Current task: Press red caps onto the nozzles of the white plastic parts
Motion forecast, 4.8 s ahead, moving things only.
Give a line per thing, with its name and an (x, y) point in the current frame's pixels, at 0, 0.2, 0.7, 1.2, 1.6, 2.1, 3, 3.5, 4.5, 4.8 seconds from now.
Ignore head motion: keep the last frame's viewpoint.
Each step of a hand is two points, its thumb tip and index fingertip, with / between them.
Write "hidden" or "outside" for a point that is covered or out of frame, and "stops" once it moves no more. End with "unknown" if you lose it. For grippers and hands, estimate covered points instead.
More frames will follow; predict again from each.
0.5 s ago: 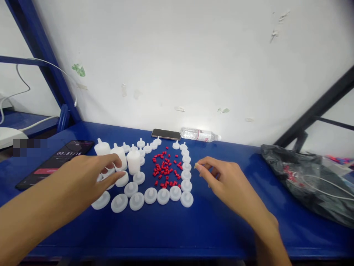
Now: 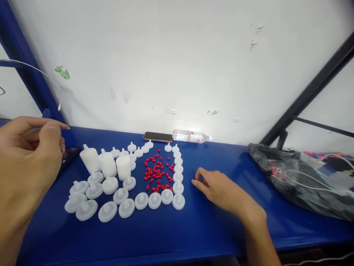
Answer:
white plastic nozzle part: (123, 160) (123, 160) (123, 160) (115, 149) (121, 154) (126, 158) (156, 172) (165, 170) (168, 173) (179, 158)
small red cap: hidden hidden hidden hidden hidden hidden (169, 172) (178, 168) hidden hidden
right hand: (195, 181)/(197, 184) (194, 181)/(196, 185) (192, 183)/(194, 186) (190, 172)/(191, 177) (170, 172)/(172, 173) (171, 169)/(170, 173) (167, 175)/(167, 170) (175, 166)/(167, 160) (170, 168)/(167, 164) (184, 151)/(185, 156)

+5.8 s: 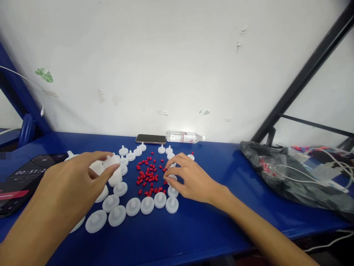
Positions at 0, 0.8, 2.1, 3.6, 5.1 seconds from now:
white plastic nozzle part: (111, 163) (145, 172) (159, 176) (203, 157) (203, 157)
white plastic nozzle part: hidden hidden (114, 173) (114, 173) (137, 172)
small red cap: hidden hidden (170, 174) hidden (206, 152)
left hand: (116, 161)/(111, 159) (151, 172)/(149, 163) (167, 185)/(164, 167) (101, 158)/(97, 157) (141, 169)/(141, 175)
right hand: (165, 179)/(165, 182) (165, 185)/(164, 186) (169, 171)/(180, 184) (203, 149)/(209, 160) (166, 174)/(162, 173)

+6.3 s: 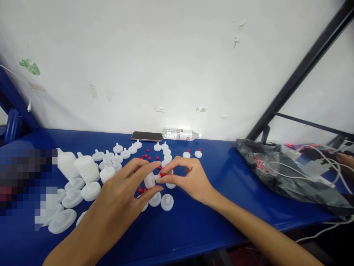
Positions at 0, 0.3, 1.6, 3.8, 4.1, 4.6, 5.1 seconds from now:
white plastic nozzle part: (150, 180) (150, 176) (161, 181) (174, 155) stops
white plastic nozzle part: (107, 173) (107, 173) (107, 173) (107, 173) (105, 170) (100, 164) (132, 166)
small red cap: (163, 175) (163, 171) hidden (175, 150) stops
left hand: (163, 184)/(159, 163) (162, 183)/(154, 166) (165, 186)/(169, 173) (110, 166)/(100, 167) unknown
right hand: (156, 180)/(159, 177) (159, 175)/(159, 173) (167, 169)/(174, 185) (156, 184)/(155, 179) (154, 190)/(153, 185) (157, 184)/(156, 185) (157, 174)/(155, 171)

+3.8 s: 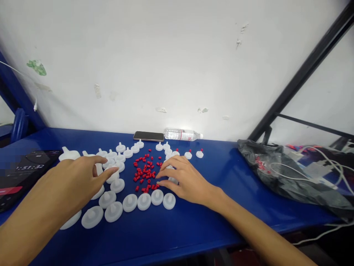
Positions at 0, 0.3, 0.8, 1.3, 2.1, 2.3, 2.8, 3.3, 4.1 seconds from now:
white plastic nozzle part: (111, 171) (110, 168) (106, 162) (137, 165) (151, 177) (153, 180) (150, 177) (157, 178) (130, 164)
right hand: (158, 183)/(158, 178) (156, 189)/(155, 185) (159, 183)/(158, 184) (160, 173)/(158, 170) (158, 181)/(160, 179) (157, 182)/(159, 178) (158, 183)/(163, 176) (160, 175)/(165, 176) (158, 174)/(159, 170)

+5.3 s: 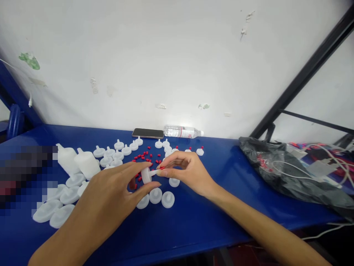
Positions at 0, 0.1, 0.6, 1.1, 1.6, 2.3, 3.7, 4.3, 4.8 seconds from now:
white plastic nozzle part: (147, 175) (147, 175) (152, 179) (159, 181) (164, 187) (163, 189) (202, 159) hidden hidden
left hand: (158, 177)/(150, 167) (159, 178)/(149, 166) (158, 183)/(158, 170) (163, 183)/(163, 176) (168, 185)/(169, 182) (160, 189)/(177, 161) unknown
right hand: (157, 177)/(161, 169) (156, 177)/(161, 170) (158, 171)/(166, 181) (167, 170)/(173, 186) (170, 178)/(166, 186) (167, 182)/(163, 190) (196, 149)/(207, 161) (184, 146)/(193, 159) (179, 151)/(188, 165)

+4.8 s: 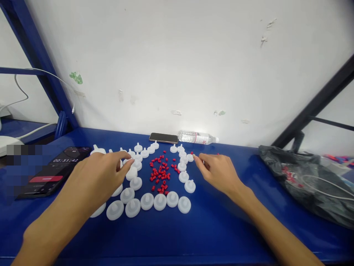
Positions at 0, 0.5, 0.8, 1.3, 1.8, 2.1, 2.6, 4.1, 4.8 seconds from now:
white plastic nozzle part: (132, 173) (140, 163) (141, 157) (135, 155) (162, 174) (164, 174) (165, 175) hidden (172, 184)
left hand: (128, 160)/(128, 162) (136, 159)/(134, 161) (141, 150)/(137, 153) (140, 156)/(144, 149) (170, 177)/(169, 168) (171, 177)/(171, 166) (170, 177)/(172, 163) (169, 176)/(171, 178) (182, 189)/(179, 173)
right hand: (195, 157)/(204, 171) (182, 172)/(183, 173) (169, 186)/(167, 188) (169, 181)/(169, 185) (172, 169)/(172, 166) (172, 169)/(174, 167) (174, 173)/(180, 182) (204, 158)/(220, 171) (181, 170)/(193, 185)

